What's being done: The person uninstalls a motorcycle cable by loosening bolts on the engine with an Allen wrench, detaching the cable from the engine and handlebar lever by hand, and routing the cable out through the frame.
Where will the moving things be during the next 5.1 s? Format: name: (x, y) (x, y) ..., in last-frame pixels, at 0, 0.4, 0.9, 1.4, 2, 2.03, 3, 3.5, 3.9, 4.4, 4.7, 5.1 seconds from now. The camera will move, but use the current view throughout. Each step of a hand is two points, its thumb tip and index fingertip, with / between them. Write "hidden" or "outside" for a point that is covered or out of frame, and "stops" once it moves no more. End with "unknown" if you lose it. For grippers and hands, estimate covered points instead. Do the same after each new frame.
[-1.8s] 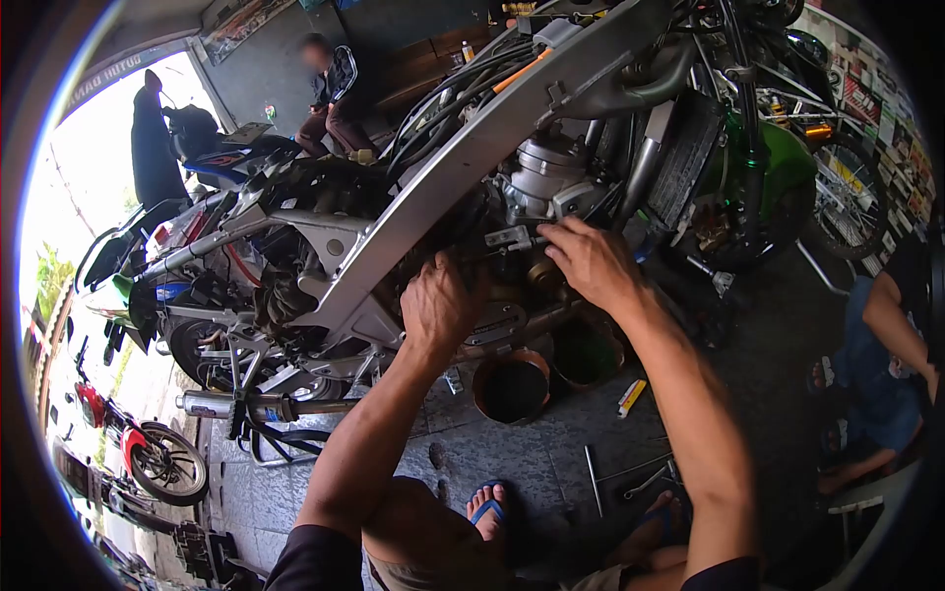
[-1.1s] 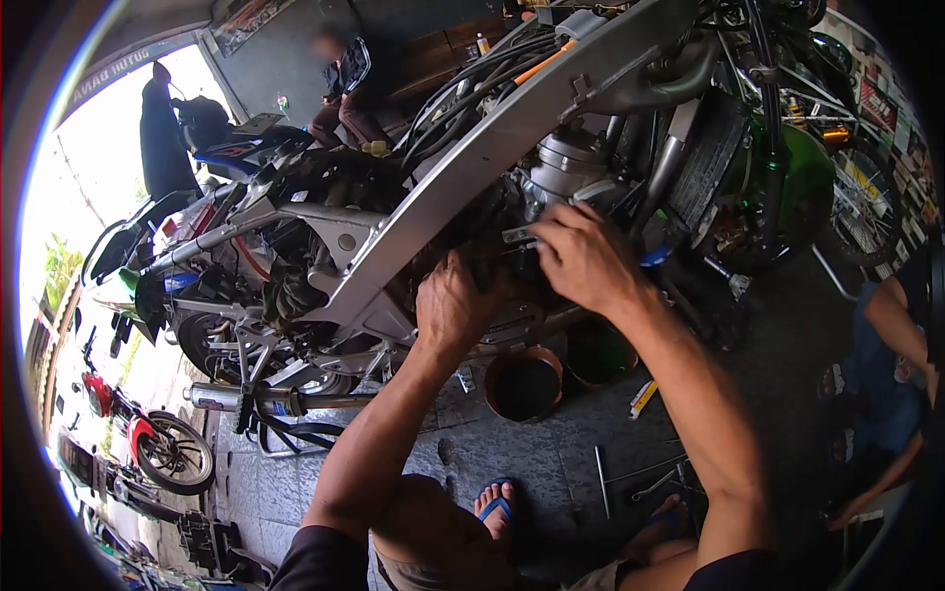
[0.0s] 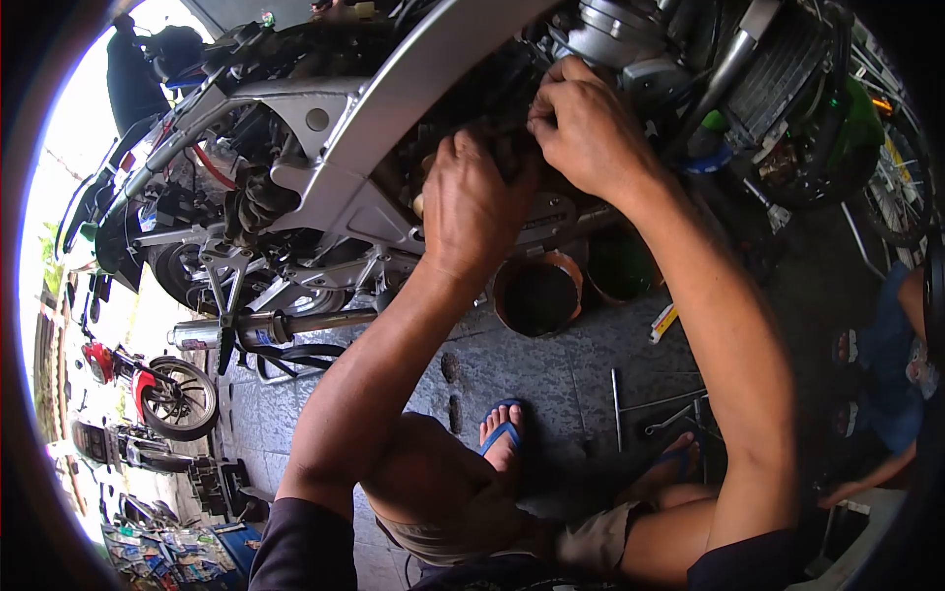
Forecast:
black clutch cable: (532, 121) (535, 113) (535, 110) (627, 116) (626, 121) (627, 120) (624, 122) (618, 113) (608, 119) (613, 148) (620, 153) (623, 158)
left hand: (525, 158)/(487, 133) (530, 147)/(503, 122) (523, 147)/(501, 121) (536, 127)/(528, 116) (579, 122)/(561, 123) (580, 123)/(561, 122) (575, 123)/(566, 117) (576, 121)/(566, 111) (575, 134)/(567, 114) (586, 182)/(580, 155) (601, 192)/(587, 171) (603, 200)/(590, 184)
right hand: (544, 117)/(547, 112) (552, 120)/(559, 113) (549, 109)/(556, 107) (649, 95)/(647, 122) (658, 101)/(643, 115) (662, 101)/(645, 115) (657, 106)/(653, 116) (650, 98)/(646, 104) (642, 100)/(639, 108) (652, 127)/(651, 140) (658, 133)/(654, 147) (665, 139)/(659, 154)

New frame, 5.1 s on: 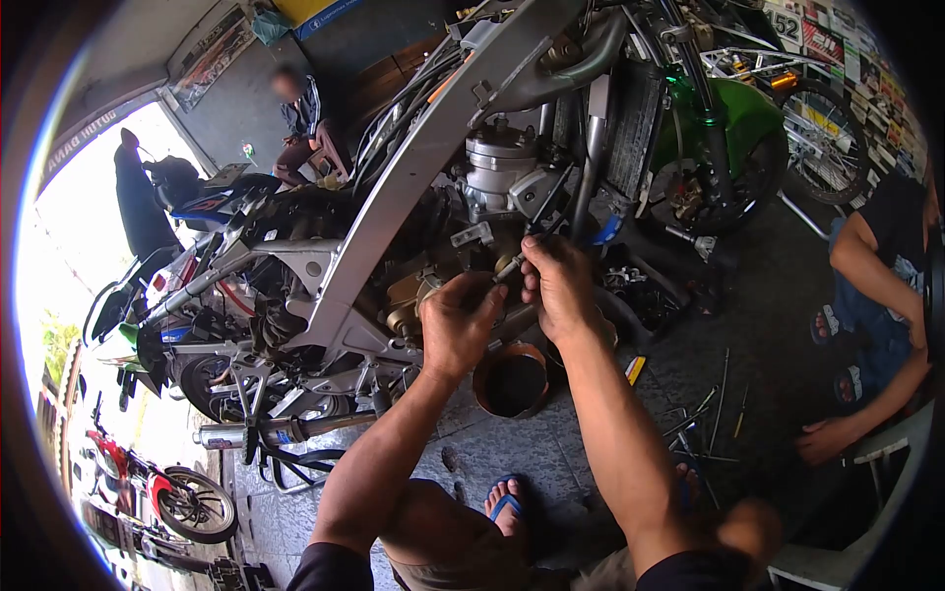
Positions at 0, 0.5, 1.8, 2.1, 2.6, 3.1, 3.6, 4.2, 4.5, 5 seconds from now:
black clutch cable: (521, 257) (524, 260) (542, 276) (556, 273) (564, 268) (543, 3) outside outside stops
left hand: (500, 293)/(492, 284) (505, 294)/(494, 281) (521, 306)/(507, 309) (535, 314)/(521, 316) (560, 312)/(540, 325) (273, 334)/(302, 350) unknown
right hand: (529, 239)/(532, 249) (529, 242)/(531, 250) (534, 259)/(538, 261) (543, 267)/(546, 265) (580, 295)/(583, 306) (922, 353)/(912, 381) unknown

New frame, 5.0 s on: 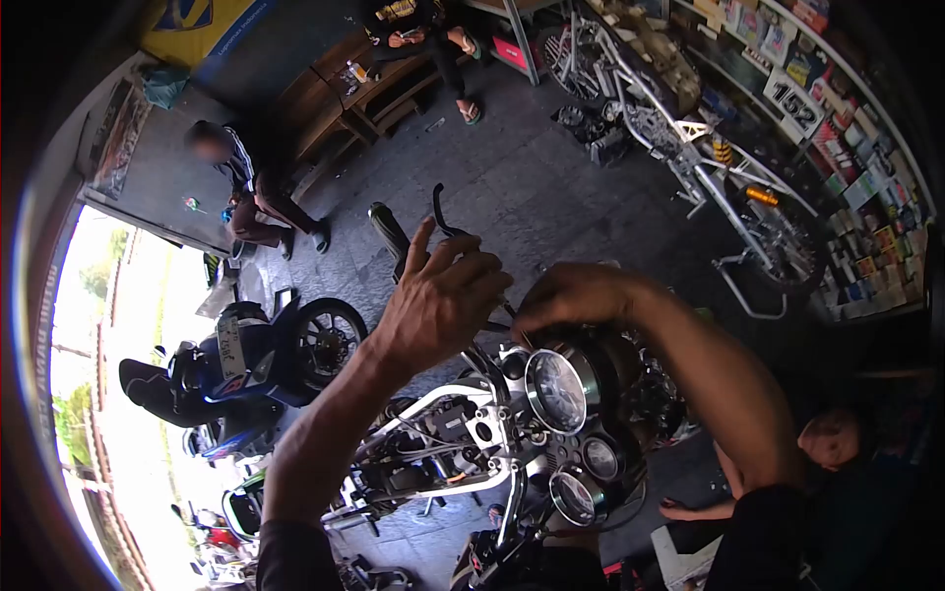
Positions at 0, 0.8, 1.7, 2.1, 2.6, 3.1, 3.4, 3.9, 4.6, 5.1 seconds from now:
black clutch cable: (515, 316) (507, 319) hidden hidden (515, 327) (510, 335) (508, 334) stops
left hand: (490, 302)/(500, 284) (503, 315)/(511, 294) (526, 334)/(519, 334) (515, 320)/(523, 310) (496, 305)/(508, 295) (486, 308)/(504, 299) (489, 314)/(505, 300) (478, 305)/(505, 290) (496, 310)/(506, 296) (485, 314)/(496, 302)
right hand: (524, 330)/(527, 330) (515, 317)/(525, 338) (549, 298)/(544, 297) (550, 295)/(542, 301) (515, 323)/(526, 345) (516, 325)/(534, 350) stops

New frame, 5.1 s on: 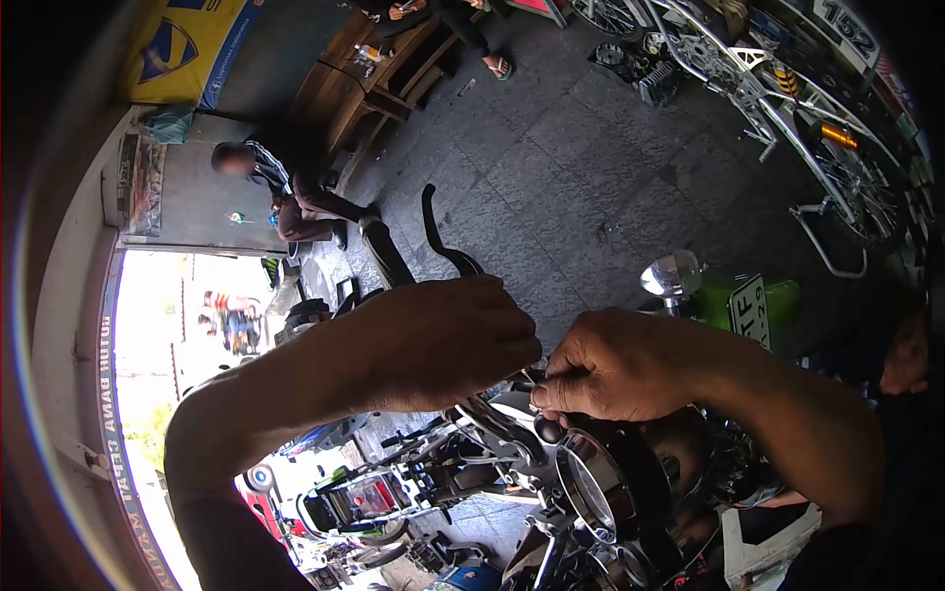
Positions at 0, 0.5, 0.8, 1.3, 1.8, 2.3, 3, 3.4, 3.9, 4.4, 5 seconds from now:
black clutch cable: (534, 384) (534, 384) (535, 383) (565, 378) (586, 373) (589, 369) (575, 368) (525, 358) (507, 364) (519, 364) (525, 368)
left hand: (501, 376)/(515, 357) (510, 372)/(523, 342) (508, 372)/(528, 346) (495, 364)/(510, 332) (479, 355)/(507, 351) (493, 358)/(525, 347) (504, 382)/(519, 356) (497, 378)/(510, 373) (495, 385)/(508, 378) (499, 387)/(508, 374) (521, 433)/(521, 396)
right hand: (538, 397)/(572, 414) (542, 396)/(590, 411) (544, 399)/(568, 414) (634, 332)/(646, 337) (657, 366)/(663, 380) (662, 376)/(667, 389) (638, 356)/(635, 370) (542, 337)/(573, 364) (511, 351)/(541, 373) (508, 348)/(530, 377) (510, 350)/(546, 355)

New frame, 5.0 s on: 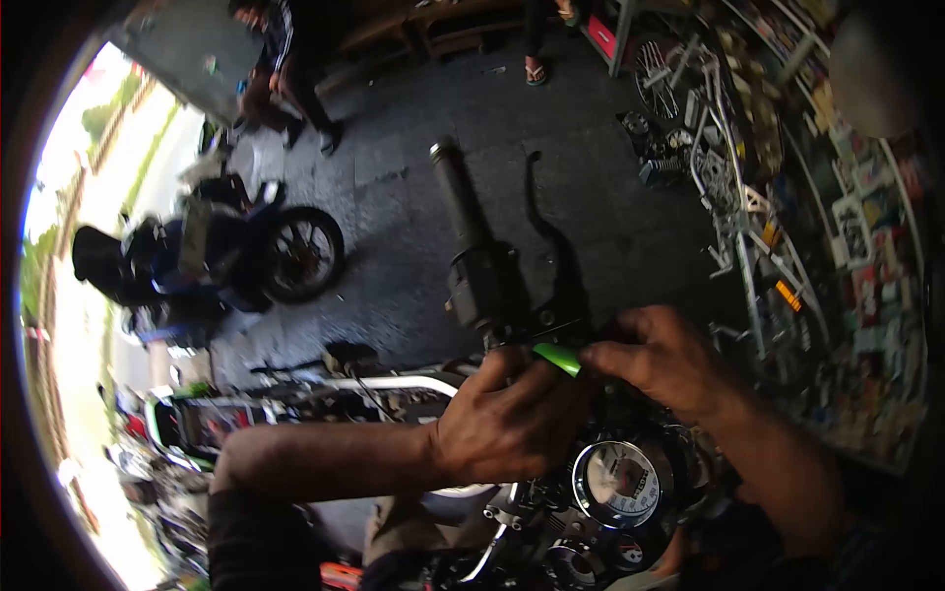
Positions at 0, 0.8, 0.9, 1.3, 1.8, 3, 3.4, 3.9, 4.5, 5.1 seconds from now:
black clutch cable: (585, 366) (603, 364) (604, 355) (603, 368) (607, 361) (603, 384) (584, 374) (594, 372) (597, 374) (590, 380)
black clutch lever: (549, 233) (549, 233) (549, 233) (549, 233) (549, 233) (549, 233) (549, 233) (549, 233) (549, 233) (530, 184)
left hand: (552, 425)/(574, 390) (562, 417)/(588, 377) (562, 414)/(586, 372) (553, 419)/(586, 373) (563, 355)/(616, 330) (557, 352)/(595, 342) (568, 354)/(599, 340) (581, 354)/(607, 337) (602, 370)/(604, 392) (601, 379)/(593, 398)
right hand: (592, 347)/(597, 360) (630, 328)/(606, 341) (624, 344)/(601, 362) (626, 329)/(604, 323) (630, 354)/(607, 357) (635, 391)/(619, 413) (598, 384)/(595, 399) (599, 395)/(595, 408) (631, 401)/(631, 422) (443, 212)/(458, 208)

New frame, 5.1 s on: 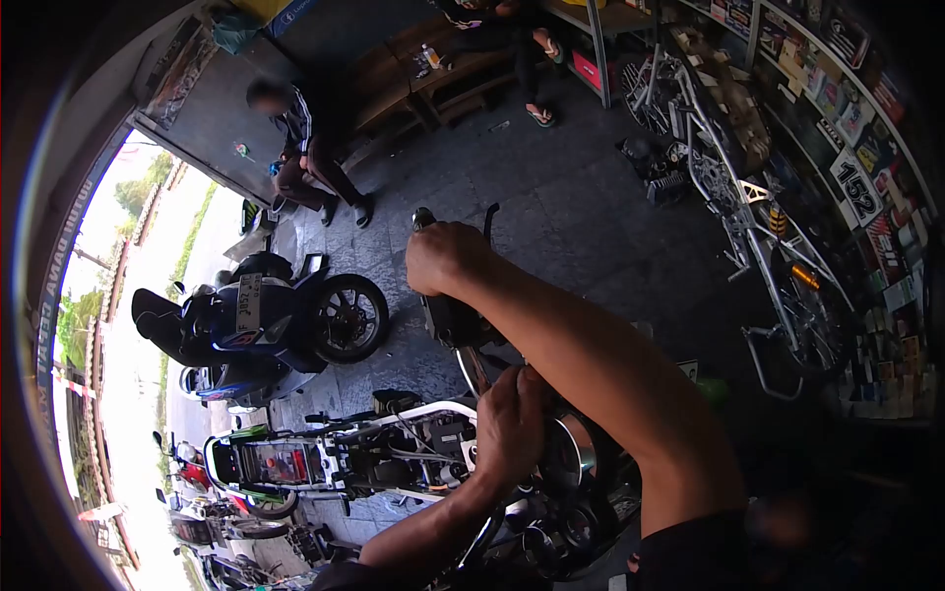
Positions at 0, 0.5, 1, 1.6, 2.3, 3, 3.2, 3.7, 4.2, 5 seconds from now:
black clutch cable: (529, 369) (530, 368) (531, 365) (536, 369) (558, 342) (547, 322) (538, 354) (549, 375) (549, 374) (528, 348)
black clutch lever: (490, 230) (490, 231) (494, 230) (489, 269) (505, 260) (503, 263) (525, 261) (541, 212) (556, 165) (556, 165)
chrome handlebar with gauges: (499, 480) (499, 480) (499, 480) (499, 480) (499, 480) (496, 468) (491, 466) (410, 481) (620, 427) (642, 406)
left hand: (532, 366)/(540, 387) (531, 377)/(527, 390) (536, 385)/(532, 392) (529, 404)/(522, 406) (496, 262)/(491, 246) (499, 260)/(495, 244) (496, 246)/(491, 239) (415, 299)/(408, 287) outside outside
right hand: (417, 263)/(433, 258) (432, 263)/(442, 260) (443, 260)/(468, 261) (536, 367)/(556, 370) (552, 325)/(546, 339) (540, 315)/(552, 327) (528, 348)/(534, 341) (545, 363)/(545, 347) (540, 362)/(543, 344) (510, 329)/(514, 309)

